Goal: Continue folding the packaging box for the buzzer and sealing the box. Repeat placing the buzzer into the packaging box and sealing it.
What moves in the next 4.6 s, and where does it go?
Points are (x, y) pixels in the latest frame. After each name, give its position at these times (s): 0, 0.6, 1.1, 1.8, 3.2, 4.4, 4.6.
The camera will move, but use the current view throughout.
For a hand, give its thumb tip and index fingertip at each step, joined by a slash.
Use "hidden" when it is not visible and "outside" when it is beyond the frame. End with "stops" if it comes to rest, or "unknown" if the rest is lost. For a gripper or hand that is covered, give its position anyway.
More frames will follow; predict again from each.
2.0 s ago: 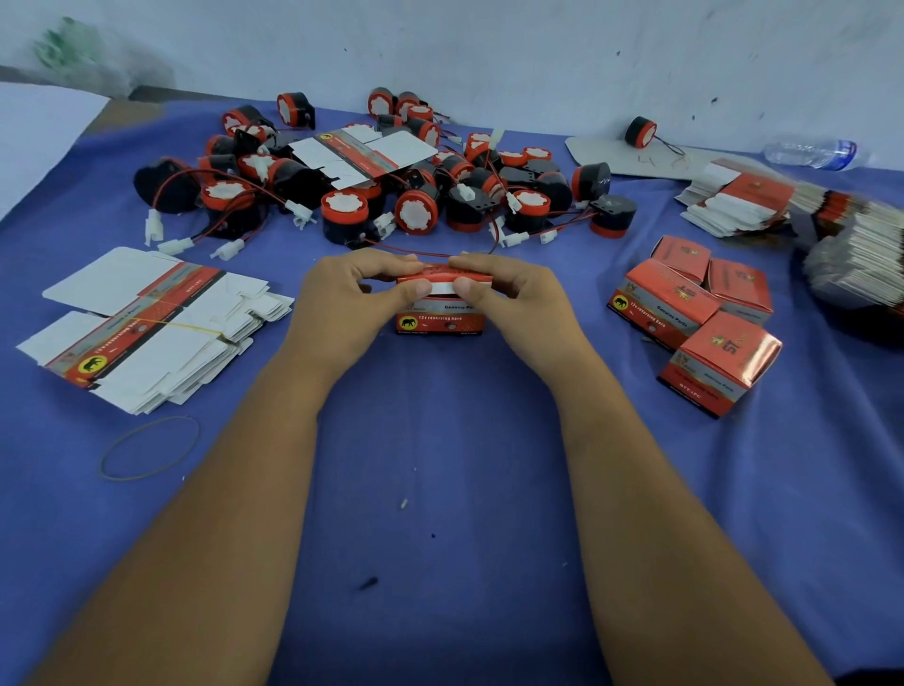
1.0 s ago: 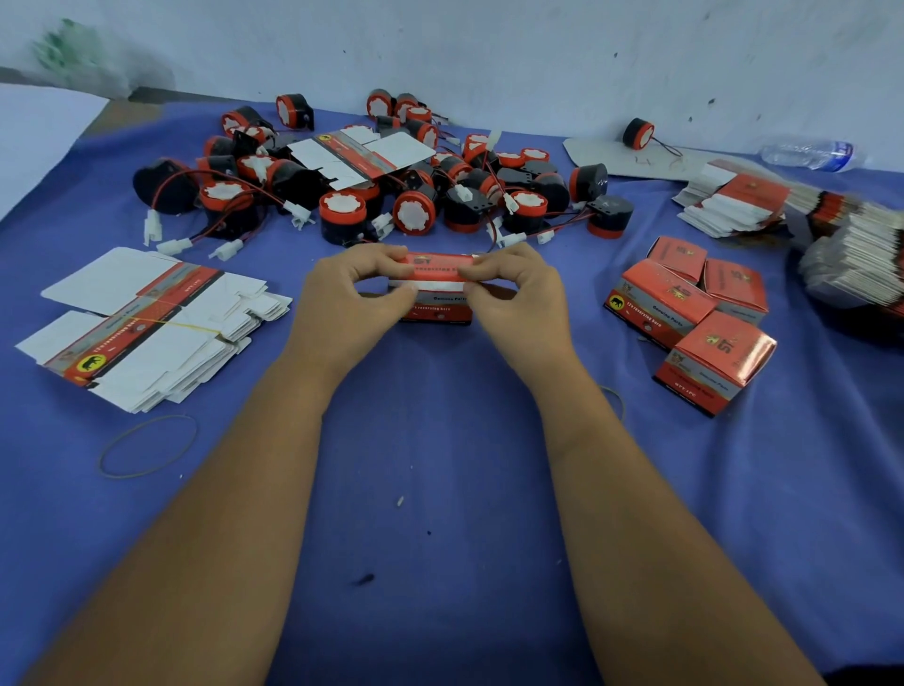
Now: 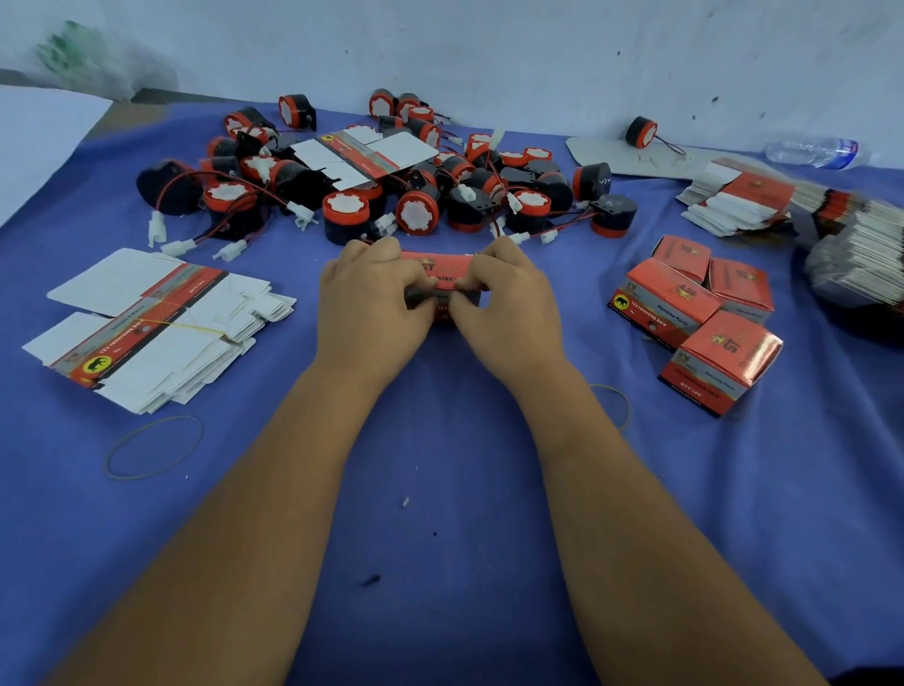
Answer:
red buzzer box: (442, 284) (668, 325) stops
stack of flat box blanks: (158, 328) (158, 328) (158, 328) (323, 301) (486, 302) (375, 261) (297, 199)
red buzzer box: hidden hidden hidden hidden (516, 265) (470, 256) (488, 237)
yellow rubber band: (195, 328) (195, 328) (195, 328) hidden (512, 319) (349, 237) (323, 224)
left hand: (432, 292)/(422, 292) (376, 215)/(451, 229) (319, 275)/(281, 239) (367, 242)/(392, 243) (456, 295)/(422, 269) (361, 245)/(358, 231) (267, 221)/(262, 211)
right hand: (459, 291)/(473, 301) (475, 256)/(467, 223) (563, 265)/(586, 247) (381, 309)/(390, 294) (587, 236)/(585, 244) (524, 258)/(526, 238) (539, 256)/(540, 241)

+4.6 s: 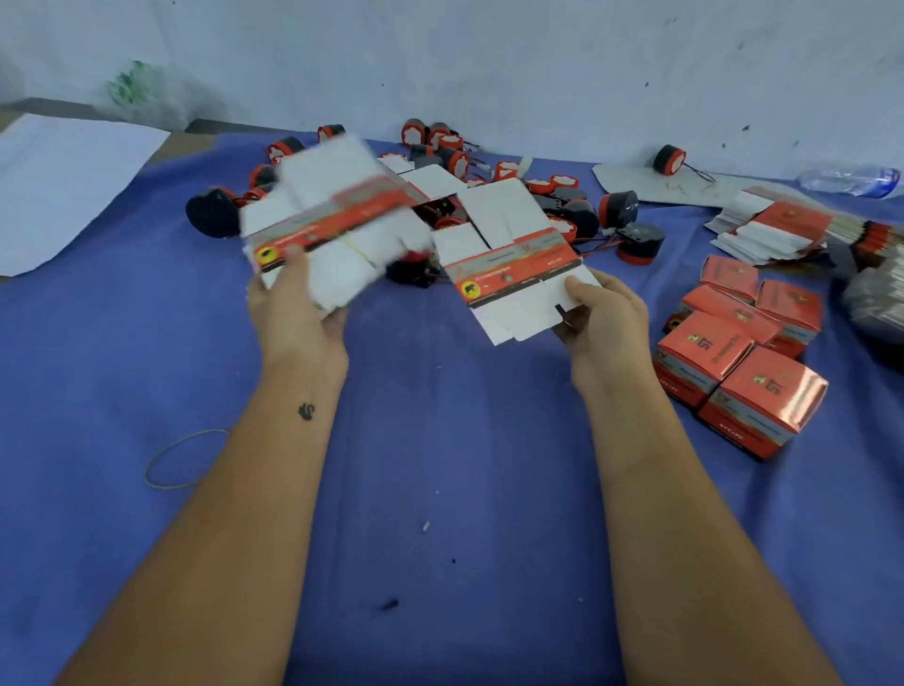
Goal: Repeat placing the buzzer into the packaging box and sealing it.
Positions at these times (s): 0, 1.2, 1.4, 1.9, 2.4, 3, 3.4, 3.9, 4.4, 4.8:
stack of flat box blanks: (333, 226) (149, 264) stops
red buzzer box: (514, 265) (486, 277) (471, 265) (470, 286) (468, 300) (468, 301) (476, 301) (469, 308) stops
yellow rubber band: (356, 250) (166, 260) stops
left hand: (304, 246)/(300, 237) (486, 313)/(448, 221) (463, 272)/(439, 222) (453, 269)/(449, 237) (437, 255)/(456, 236) (450, 264)/(462, 236) (447, 276)/(458, 240) (445, 274)/(460, 249) (447, 292)/(458, 259) (449, 303)/(464, 258)
right hand: (564, 283)/(566, 270) (538, 263)/(520, 300) (531, 239)/(511, 266) (486, 272)/(489, 249) (482, 299)/(468, 272) (501, 256)/(482, 263) (532, 241)/(476, 248) (484, 285)/(478, 255) (477, 295)/(475, 255) (477, 306)/(475, 267)

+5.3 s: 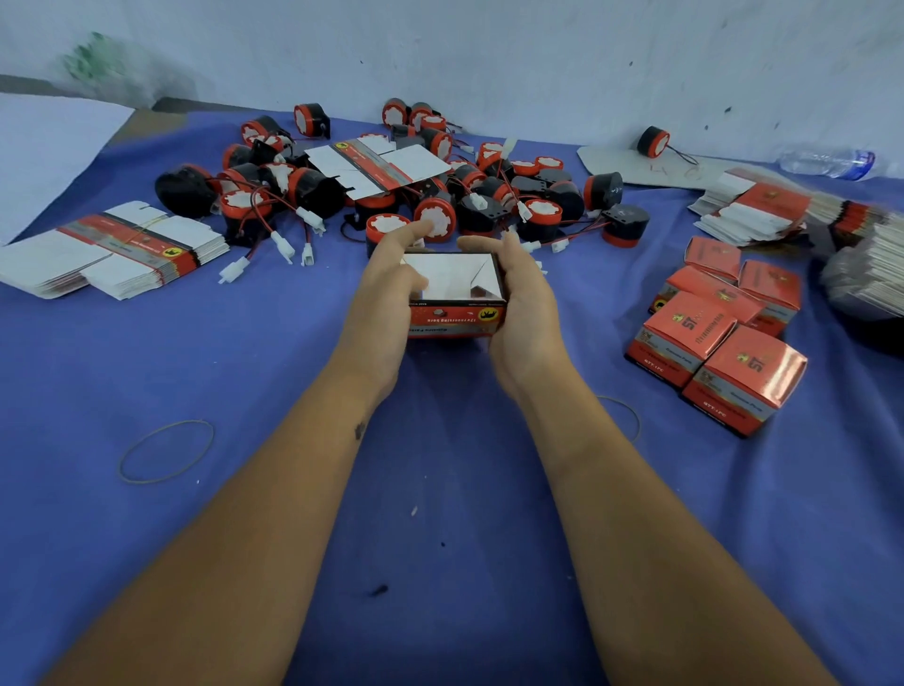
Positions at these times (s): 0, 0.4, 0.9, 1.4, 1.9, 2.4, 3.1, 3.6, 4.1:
red buzzer box: (455, 294) (446, 286) (440, 249) (260, 218) (281, 210) (396, 239) (425, 265) (459, 317) (435, 289)
red and black wired buzzer: (386, 231) (386, 231) (386, 231) (386, 231) (370, 233) (407, 233) (411, 280) (429, 291) (429, 291)
left hand: (420, 280)/(441, 218) (424, 274)/(438, 210) (441, 256)/(401, 208) (315, 232)/(258, 251) (337, 231)/(267, 239) (422, 288)/(384, 236) (431, 320)/(413, 262) (449, 353)/(447, 273) (464, 335)/(442, 273)
right hand: (497, 237)/(458, 246) (488, 231)/(458, 203) (472, 271)/(477, 230) (463, 260)/(459, 224) (367, 256)/(398, 227) (455, 274)/(419, 212) (416, 276)/(419, 298) (531, 224)/(525, 217) (471, 267)/(460, 254)

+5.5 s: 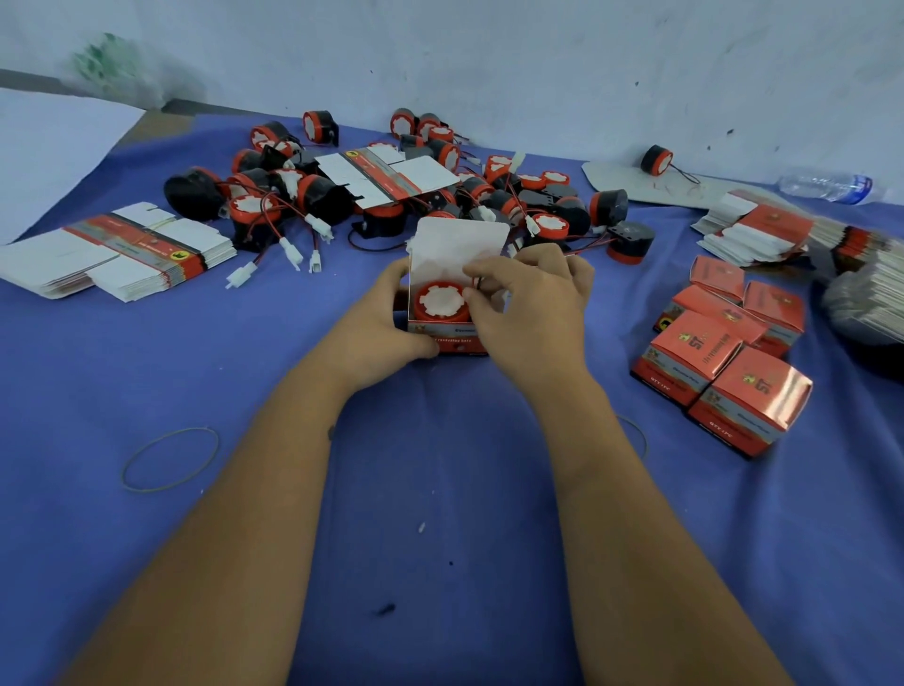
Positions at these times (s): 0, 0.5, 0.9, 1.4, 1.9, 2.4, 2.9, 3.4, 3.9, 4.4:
red buzzer box: (452, 304) (453, 304) (456, 305) (452, 319) (451, 319) (460, 308) (466, 307) (456, 304) (633, 349) (633, 349)
yellow rubber band: (143, 246) (143, 246) (143, 246) (143, 246) (143, 246) (143, 246) (143, 246) (143, 246) (143, 246) (178, 234)
left hand: (435, 346)/(431, 265) (412, 278)/(444, 262) (430, 284)/(439, 253) (413, 292)/(439, 290) (438, 300)/(444, 276) (440, 288)/(431, 274) (448, 323)/(456, 296) (406, 263)/(422, 251) (341, 260)/(364, 250) (211, 293)/(191, 272)
right hand: (471, 284)/(467, 266) (469, 286)/(441, 284) (477, 288)/(527, 230) (473, 299)/(462, 282) (467, 306)/(462, 279) (476, 298)/(479, 276) (479, 312)/(471, 287) (488, 293)/(495, 300) (536, 283)/(537, 271) (425, 324)/(416, 306)

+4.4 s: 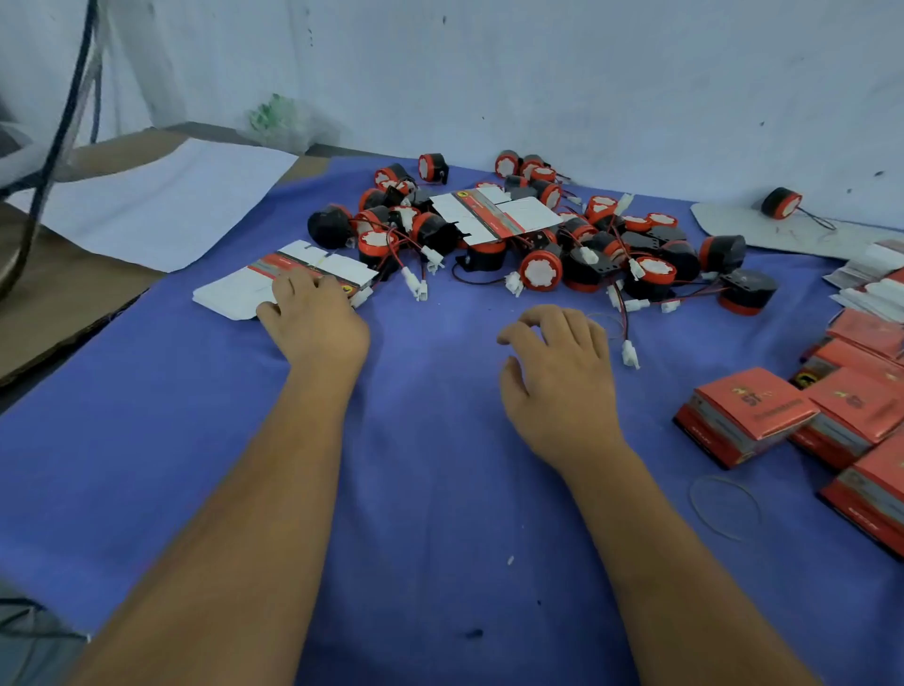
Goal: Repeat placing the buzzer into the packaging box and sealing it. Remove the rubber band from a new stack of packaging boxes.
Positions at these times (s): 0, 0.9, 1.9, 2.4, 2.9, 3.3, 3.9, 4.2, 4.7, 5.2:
stack of flat box blanks: (275, 279) (489, 318) (512, 347) (529, 370) (538, 375) (545, 368) (556, 364) (566, 360) (549, 339) (474, 287)
yellow rubber band: (318, 262) (516, 302) (548, 310) (558, 324) (551, 359) (559, 318) (599, 324) (618, 323) (653, 315) (530, 341)
left hand: (335, 313)/(321, 293) (548, 352)/(545, 355) (478, 291)/(490, 287) (500, 318)/(500, 309) (532, 339)/(529, 280) (546, 339)/(530, 274) (560, 347)/(545, 272) (566, 341)/(548, 264) (534, 323)/(509, 253) (432, 272)/(465, 261)
right hand: (522, 359)/(515, 341) (553, 327)/(563, 328) (519, 330)/(557, 309) (567, 325)/(570, 339) (565, 316)/(577, 303) (566, 264)/(559, 268) (584, 223)/(580, 231) (626, 243)/(623, 250) (663, 291)/(679, 292) (528, 341)/(527, 356)

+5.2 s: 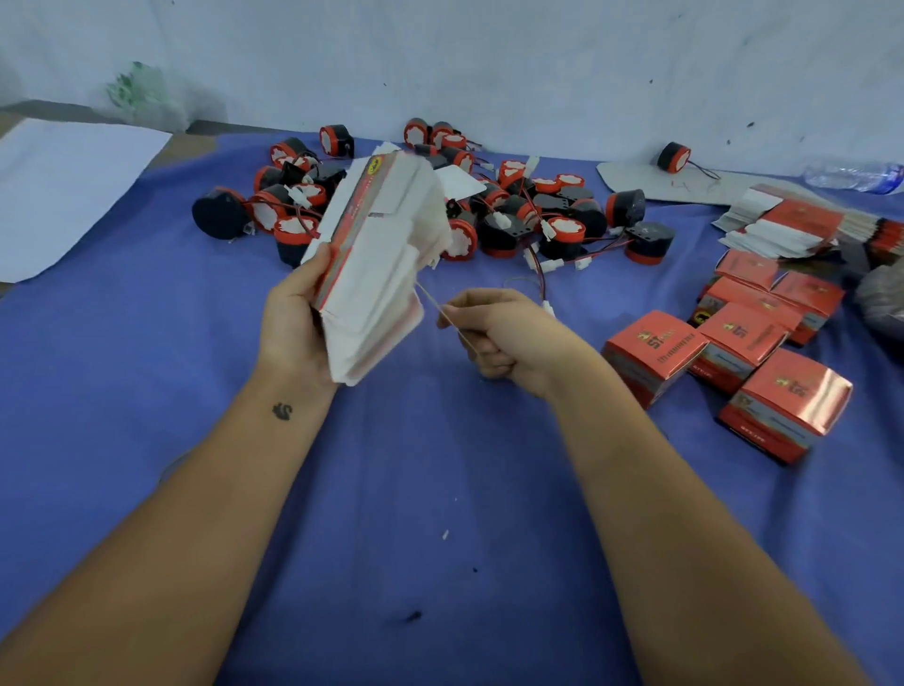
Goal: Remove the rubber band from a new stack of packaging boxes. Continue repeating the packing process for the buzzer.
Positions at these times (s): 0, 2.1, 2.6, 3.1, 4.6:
stack of flat box blanks: (376, 262) hidden (412, 314) (419, 321) (248, 342)
red buzzer box: (653, 355) (653, 355) (725, 389) (716, 388) (716, 388)
flat red and white box blank: hidden hidden (414, 311) (454, 285) (493, 260)
right hand: (447, 312)/(447, 328) (517, 269)/(500, 270) (625, 300)/(625, 312) (485, 283)/(501, 272) (520, 263)/(521, 262)

